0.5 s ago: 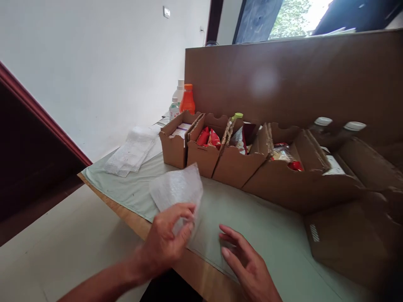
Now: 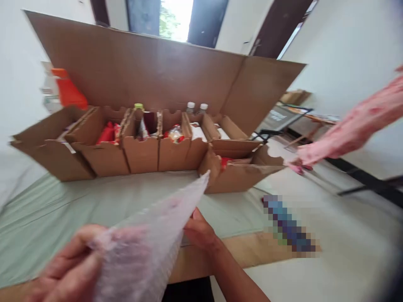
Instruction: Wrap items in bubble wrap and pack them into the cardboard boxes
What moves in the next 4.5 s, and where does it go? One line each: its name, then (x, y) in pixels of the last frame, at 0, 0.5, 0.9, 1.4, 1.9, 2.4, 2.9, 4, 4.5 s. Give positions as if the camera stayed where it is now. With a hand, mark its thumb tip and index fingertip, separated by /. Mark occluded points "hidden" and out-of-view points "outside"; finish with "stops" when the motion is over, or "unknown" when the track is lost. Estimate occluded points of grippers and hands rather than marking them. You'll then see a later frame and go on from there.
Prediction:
wide bubble wrap sheet: (148, 247) (165, 226) (164, 227) (162, 219) (158, 224) (166, 225) (166, 226) (159, 222) (154, 213)
right hand: (178, 220)/(169, 208) (179, 197)/(176, 186) (209, 222)/(192, 214) (176, 247)/(171, 252) (191, 243)/(182, 221) (192, 227)/(189, 206) (190, 217)/(193, 219) (181, 247)/(182, 224) (169, 233)/(157, 231)

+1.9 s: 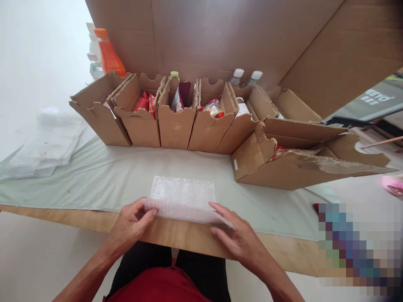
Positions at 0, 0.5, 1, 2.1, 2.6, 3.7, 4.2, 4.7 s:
wide bubble wrap sheet: (184, 200) (190, 202) (191, 204) (186, 198) (181, 189) (187, 213) (261, 237) outside
left hand: (154, 207)/(156, 211) (162, 191)/(165, 184) (162, 194)/(159, 196) (172, 214)/(179, 209) (171, 204)/(174, 190) (184, 213)/(179, 196) (243, 230)/(270, 192) (291, 174)/(308, 179)
right hand: (216, 226)/(208, 203) (219, 211)/(217, 190) (217, 202)/(220, 204) (205, 226)/(209, 206) (194, 211)/(182, 206) (200, 221)/(193, 207) (270, 247)/(260, 235) outside

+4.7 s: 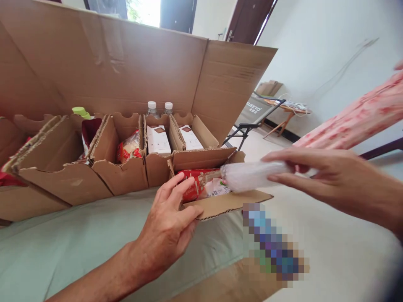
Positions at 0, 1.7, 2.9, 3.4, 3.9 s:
cardboard box with red snack packets: (213, 183) (213, 199) (199, 261) (315, 245) (237, 156)
wide bubble wrap sheet: (255, 175) (182, 217) (155, 238) hidden hidden
left hand: (191, 213)/(204, 214) (182, 251)/(165, 205) (148, 263)/(151, 232) (185, 246)/(183, 214) (181, 247)/(188, 223)
right hand: (262, 171)/(255, 166) (235, 227)/(236, 216) outside/(255, 258) (305, 273)/outside (225, 168)/(260, 157)

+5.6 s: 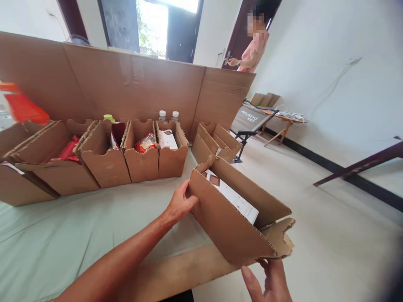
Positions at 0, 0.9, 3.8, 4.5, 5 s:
cardboard box with red snack packets: (215, 145) (215, 148) (137, 164) stops
cardboard box with white carton: (236, 210) (143, 184) (122, 177) stops
narrow bubble wrap sheet: hidden hidden outside (43, 265) (40, 263)
left hand: (194, 200)/(198, 182) (128, 213)/(119, 201) outside outside outside/(13, 284)
right hand: (243, 259)/(256, 240) (224, 167)/(228, 156) (104, 281)/(81, 262) (68, 279)/(64, 284) (67, 285)/(44, 296)

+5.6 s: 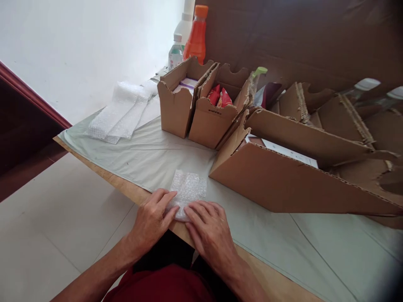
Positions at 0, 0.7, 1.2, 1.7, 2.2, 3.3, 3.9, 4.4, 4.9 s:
cardboard box with white carton: (293, 169) (293, 169) (293, 169) (293, 169) (293, 169) (293, 169) (294, 174) (255, 176) outside
narrow bubble wrap sheet: (187, 195) (185, 199) (192, 221) (221, 249) hidden hidden (363, 187) (328, 202) outside
left hand: (174, 206)/(178, 195) (165, 211)/(164, 193) (192, 228)/(192, 204) (208, 256)/(218, 230) (202, 219)/(207, 207) (201, 224)/(207, 217) (253, 186)/(240, 157) (215, 201)/(206, 172) (314, 264)/(313, 224)
right hand: (193, 220)/(184, 213) (194, 211)/(189, 204) (207, 236)/(203, 223) (236, 241)/(233, 232) unknown

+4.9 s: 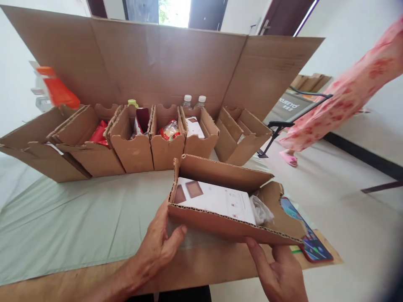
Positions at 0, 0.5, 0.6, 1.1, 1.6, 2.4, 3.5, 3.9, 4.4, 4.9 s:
cardboard box with red snack packets: (242, 136) (242, 136) (242, 136) (242, 136) (242, 136) (242, 136) (242, 136) (250, 124) (251, 126) (251, 126)
cardboard box with white carton: (230, 204) (259, 208) (263, 208) (262, 190) (248, 176) (253, 183) (250, 178) stops
narrow bubble wrap sheet: (261, 210) (285, 222) (287, 220) (271, 209) (256, 199) (273, 201) (262, 197) stops
left hand: (181, 222)/(179, 193) (199, 196)/(208, 176) (203, 192)/(211, 173) (210, 195)/(206, 174) (206, 195)/(203, 174) (207, 196)/(204, 175) (208, 196)/(205, 176) (207, 196)/(204, 177) (207, 197)/(205, 178) (223, 213)/(228, 182)
right hand: (248, 239)/(252, 231) (264, 248)/(265, 235) (264, 243)/(266, 235) (243, 217)/(307, 218) (227, 204)/(285, 202) (248, 214)/(296, 204) (274, 211)/(303, 192) (258, 139)/(250, 134) (274, 142)/(264, 136) (256, 208)/(261, 204)

